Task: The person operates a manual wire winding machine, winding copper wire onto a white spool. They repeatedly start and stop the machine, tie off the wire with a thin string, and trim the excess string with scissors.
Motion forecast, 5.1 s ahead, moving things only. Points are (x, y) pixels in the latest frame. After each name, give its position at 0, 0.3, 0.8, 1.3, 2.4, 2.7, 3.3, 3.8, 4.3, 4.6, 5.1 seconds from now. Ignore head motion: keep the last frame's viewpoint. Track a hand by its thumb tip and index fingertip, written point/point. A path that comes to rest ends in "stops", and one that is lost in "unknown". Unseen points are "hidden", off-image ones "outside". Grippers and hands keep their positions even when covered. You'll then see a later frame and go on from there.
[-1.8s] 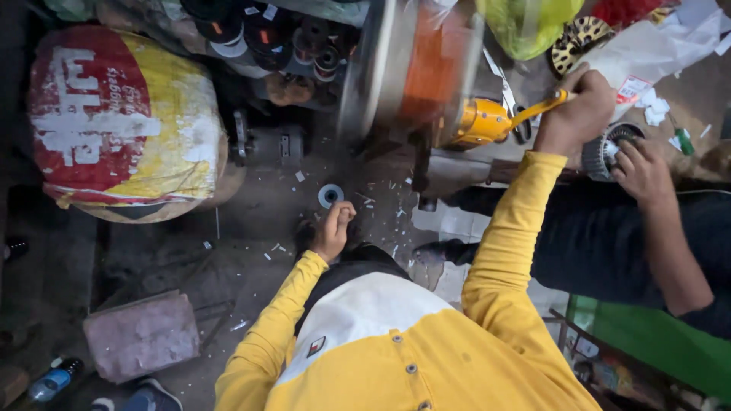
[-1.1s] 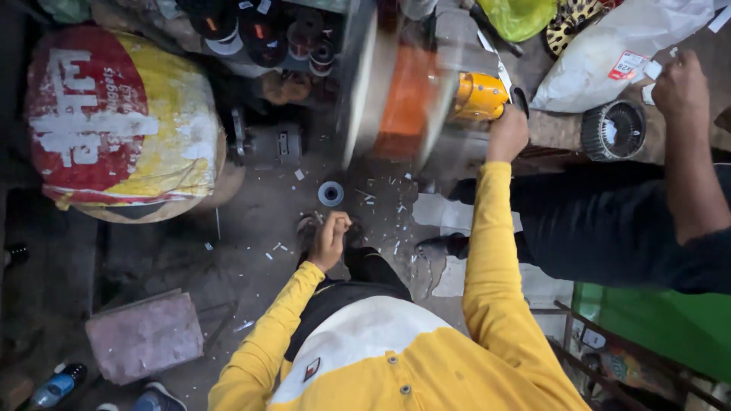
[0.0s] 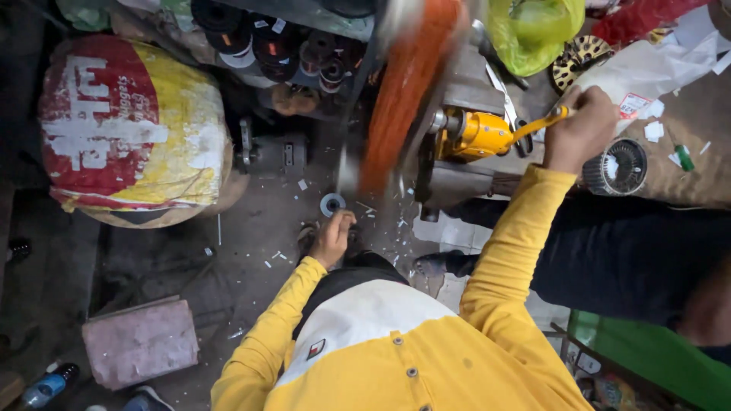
yellow crank handle: (539, 123) (522, 100) (501, 116) (511, 151) (508, 119) (496, 128) (534, 140) (516, 108) (499, 133) (515, 156) (528, 116)
white spool winding frame with copper wire coil: (405, 94) (401, 105) (404, 63) (406, 82) (407, 80) (414, 66) (415, 111) (404, 95) (422, 66) (420, 92) (399, 104)
left hand: (348, 219)/(351, 217) (347, 221)/(350, 220) (347, 228)/(349, 230) (346, 230)/(349, 229) (347, 231)/(349, 233) (345, 230)/(347, 231) (344, 226)/(347, 228) (347, 230)/(349, 231) (344, 232)/(346, 234) (344, 231)/(346, 231) (343, 225)/(346, 226)
right hand: (575, 91)/(577, 106) (531, 86)/(537, 84) (498, 121)/(501, 124) (529, 149)/(529, 165) (507, 112)/(512, 110) (496, 151)/(497, 146) (575, 107)/(574, 133) (526, 91)/(527, 98) (501, 153)/(502, 150) (534, 147)/(539, 166) (560, 88)/(554, 96)

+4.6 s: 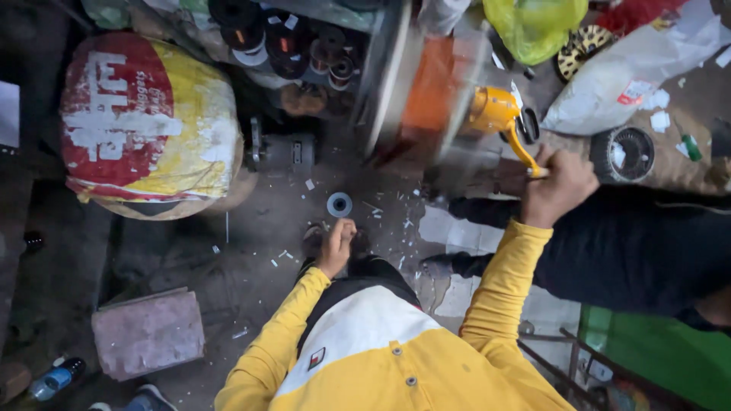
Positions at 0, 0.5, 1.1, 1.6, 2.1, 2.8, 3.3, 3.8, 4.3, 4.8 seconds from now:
yellow crank handle: (522, 153) (534, 114) (503, 124) (527, 152) (525, 110) (503, 153) (536, 133) (529, 108) (512, 119) (510, 151)
white spool winding frame with copper wire coil: (427, 91) (406, 103) (404, 82) (411, 85) (406, 100) (406, 98) (414, 81) (401, 110) (410, 100) (400, 114)
left hand: (351, 229)/(353, 230) (350, 223)/(353, 225) (351, 228)/(353, 230) (349, 225)/(353, 226) (352, 226)/(355, 228) (351, 224)/(354, 227) (354, 214)/(357, 216) stops
right hand: (541, 144)/(546, 164) (566, 87)/(560, 94) (506, 137)/(507, 138) (559, 140)/(561, 163) (544, 91)/(544, 94) (513, 158)/(516, 174) (574, 107)/(577, 129) (545, 75)/(554, 94) (511, 112)/(515, 114) (498, 143)/(506, 136)

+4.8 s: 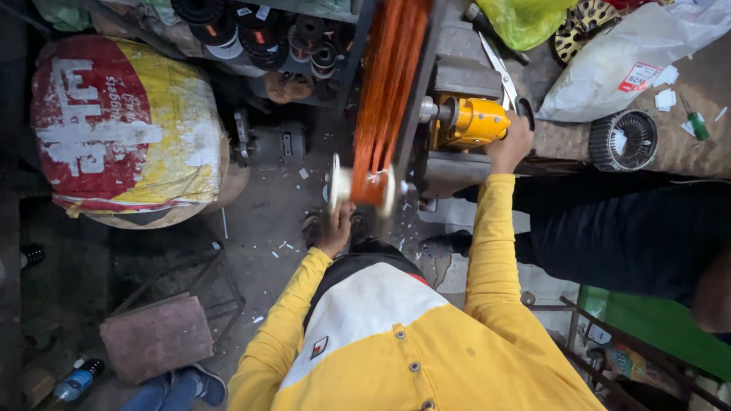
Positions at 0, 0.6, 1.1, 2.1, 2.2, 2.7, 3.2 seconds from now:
yellow crank handle: (504, 130) (505, 131) (509, 157) stops
white spool winding frame with copper wire coil: (386, 97) (391, 76) (384, 105) (417, 76) (423, 66) (420, 83) (424, 84)
right hand: (491, 122)/(500, 114) (500, 137)/(501, 141) (532, 152)/(541, 143) (425, 90)/(506, 36) (426, 85)/(511, 32) (424, 103)/(502, 48) (426, 109)/(507, 58)

